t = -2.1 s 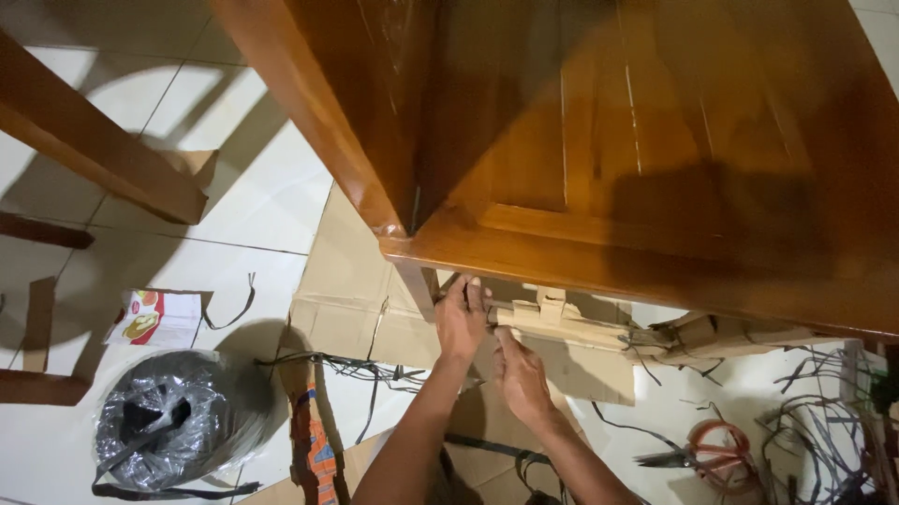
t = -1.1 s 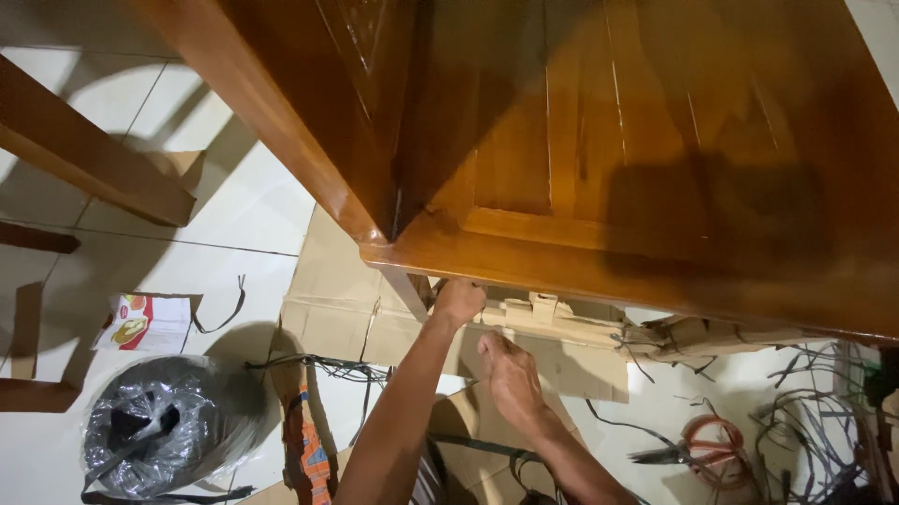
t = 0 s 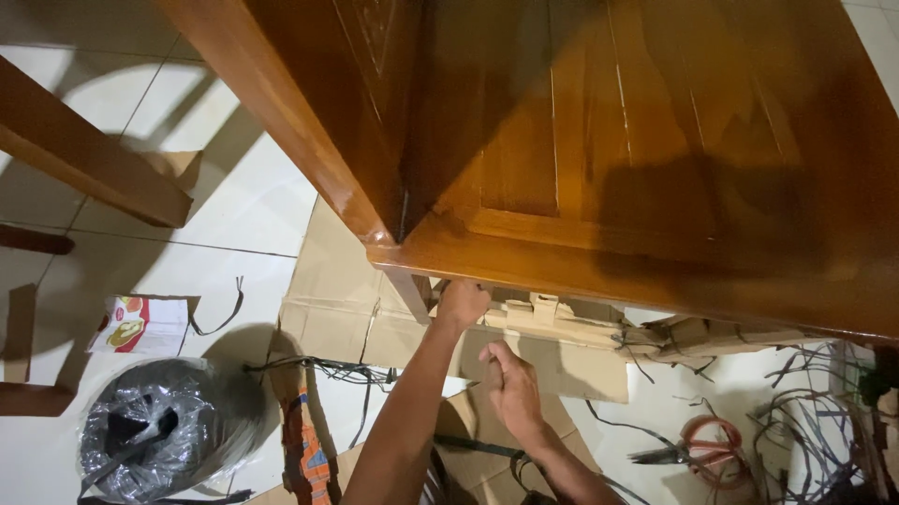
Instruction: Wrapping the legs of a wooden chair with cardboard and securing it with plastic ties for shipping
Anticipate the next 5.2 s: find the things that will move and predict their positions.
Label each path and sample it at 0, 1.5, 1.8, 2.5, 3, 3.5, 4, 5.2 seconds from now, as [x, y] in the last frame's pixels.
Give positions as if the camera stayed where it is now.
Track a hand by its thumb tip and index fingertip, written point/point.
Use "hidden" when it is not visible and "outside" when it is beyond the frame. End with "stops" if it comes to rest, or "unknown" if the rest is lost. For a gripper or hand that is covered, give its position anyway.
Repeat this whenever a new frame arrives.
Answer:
black plastic tie string: [487, 330] [487, 314] [489, 312] [476, 314] stops
left hand: [483, 291]/[483, 293] [488, 285]/[485, 289] [491, 288]/[493, 293] [469, 325]/[467, 311] [483, 305]/[479, 304] [466, 308]/[480, 303] [480, 315]/[478, 311] [481, 324]/[479, 317]
right hand: [499, 363]/[486, 363] [493, 317]/[493, 316] [495, 313]/[498, 312] [493, 313]/[492, 311] [493, 315]/[493, 313] [488, 317]/[489, 319] [494, 308]/[499, 304] [489, 309]/[489, 314]

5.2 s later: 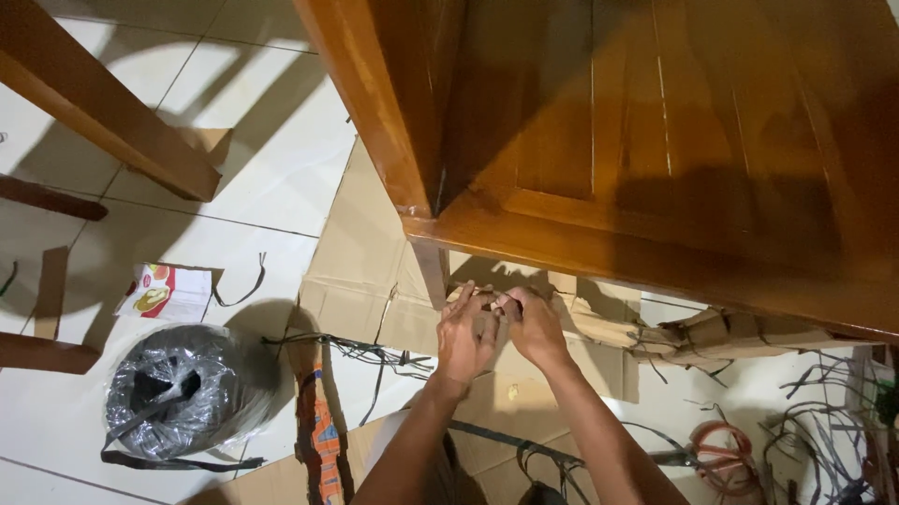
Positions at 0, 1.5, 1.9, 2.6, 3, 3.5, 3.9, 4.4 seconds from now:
black plastic tie string: [493, 299] [498, 313] stops
left hand: [495, 312]/[495, 305] [482, 312]/[479, 294] [480, 309]/[478, 294] [484, 299]/[485, 292] [484, 306]/[492, 285] [509, 411]/[518, 401] [527, 444]/[537, 438] [535, 449]/[541, 444]
right hand: [504, 299]/[503, 304] [507, 352]/[503, 332] [515, 378]/[505, 344] [527, 325]/[524, 304] [526, 321]/[526, 303] [542, 386]/[545, 348] [630, 481]/[620, 463] outside/[748, 484]

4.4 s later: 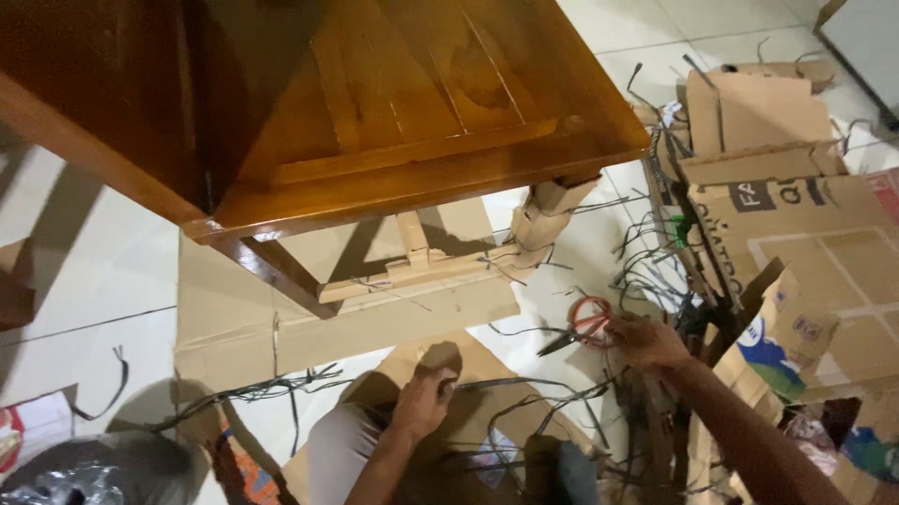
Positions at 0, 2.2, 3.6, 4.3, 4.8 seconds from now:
left hand: [451, 386]/[456, 380] [500, 416]/[518, 398] [640, 465]/[646, 443] [507, 403]/[510, 393] [572, 398]/[575, 390]
right hand: [619, 344]/[611, 330] [562, 400]/[556, 389] [571, 354]/[554, 338] [560, 368]/[549, 363] [643, 322]/[637, 308]

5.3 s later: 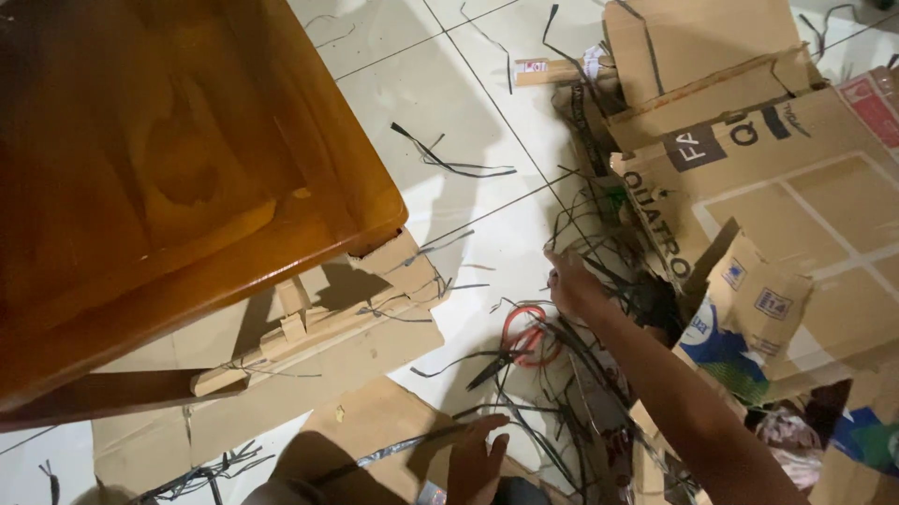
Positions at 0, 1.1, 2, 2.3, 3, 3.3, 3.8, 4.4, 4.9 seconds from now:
black plastic tie string: [559, 238] [480, 350] [408, 452] [344, 452] [366, 449] [366, 454] [397, 401] [337, 352] [300, 342]
left hand: [502, 434]/[507, 421] [501, 372]/[511, 373] [376, 442]/[395, 436] [357, 453]/[373, 458] [377, 455]/[404, 433] [400, 465]/[425, 482] [366, 469]/[361, 443] [290, 365]/[270, 345] [293, 362]/[280, 350]
right hand: [555, 275]/[547, 251] [520, 431]/[501, 398] [493, 489]/[508, 480] [496, 437]/[505, 443] [377, 385]/[377, 391] [364, 483]/[373, 453] [451, 380]/[454, 363] [345, 362]/[356, 348] [316, 351]/[312, 327]

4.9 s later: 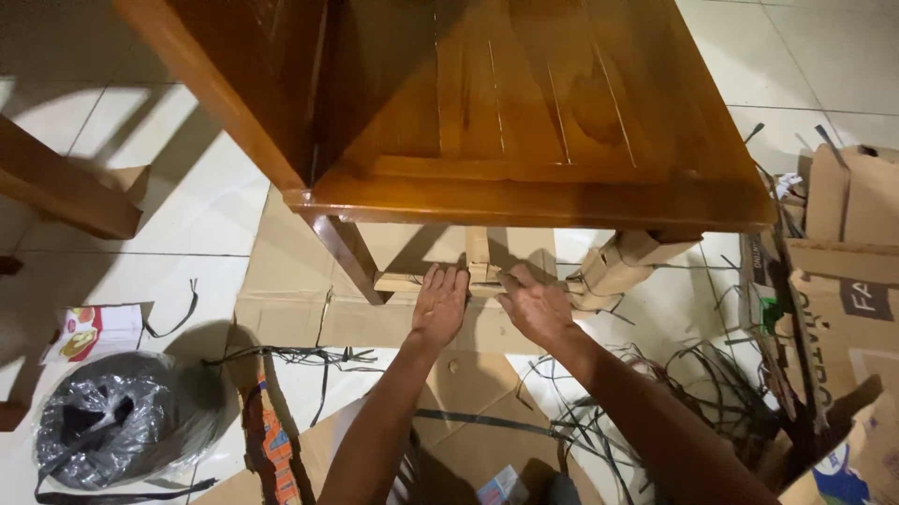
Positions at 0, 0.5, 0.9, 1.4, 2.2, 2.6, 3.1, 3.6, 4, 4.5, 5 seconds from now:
black plastic tie string: [487, 285] [492, 277] [494, 284] [505, 319] [504, 313] [505, 316] [500, 310] [494, 294] [498, 275] [501, 270] [499, 280]
left hand: [465, 299]/[457, 284] [479, 295]/[489, 257] [492, 292]/[489, 273] [492, 292]/[490, 276] [492, 292]/[490, 272] [497, 294]/[492, 275] [496, 273]/[492, 271] [494, 264]/[486, 272] [494, 267]/[484, 274] [496, 264]/[486, 270] [495, 271]/[491, 278]
right hand: [499, 298]/[501, 278] [492, 290]/[495, 274] [515, 297]/[511, 280] [516, 327]/[506, 329] [496, 296]/[499, 292] [498, 301]/[498, 294] [500, 301]/[492, 295] [499, 308]/[490, 305] [504, 262]/[504, 266] [510, 272]/[513, 269] [496, 292]/[499, 281]

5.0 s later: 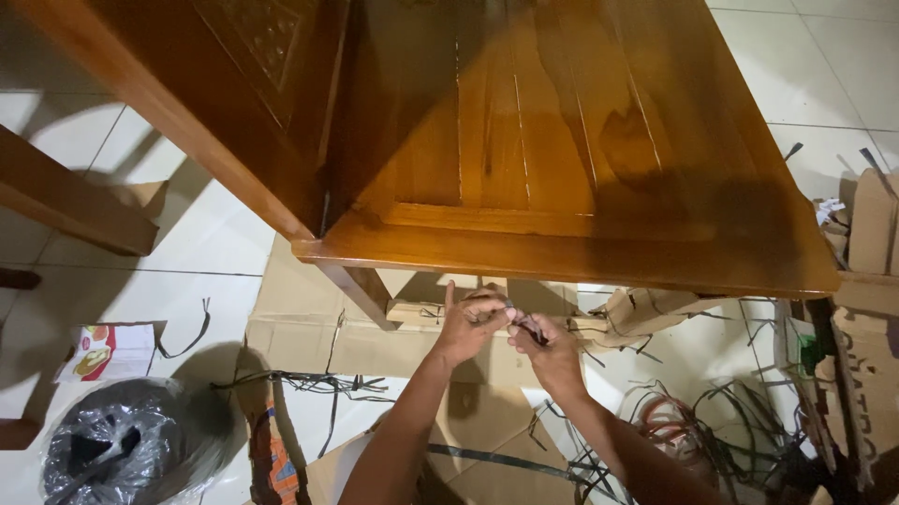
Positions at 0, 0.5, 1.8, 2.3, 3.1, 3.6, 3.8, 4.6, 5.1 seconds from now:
left hand: [513, 312]/[509, 318] [508, 319]/[512, 314] [514, 323]/[513, 322] [509, 322]/[510, 318] [513, 319]/[513, 314] [510, 325]/[512, 311] [508, 321]/[508, 315] [495, 305]/[494, 303] [500, 314]/[499, 304]
right hand: [513, 331]/[517, 319] [517, 322]/[519, 318] [519, 329]/[512, 322] [526, 323]/[528, 317] [522, 327]/[518, 317] [516, 324]/[514, 317] [516, 324]/[515, 317] [520, 345]/[523, 339] [527, 363]/[522, 361]

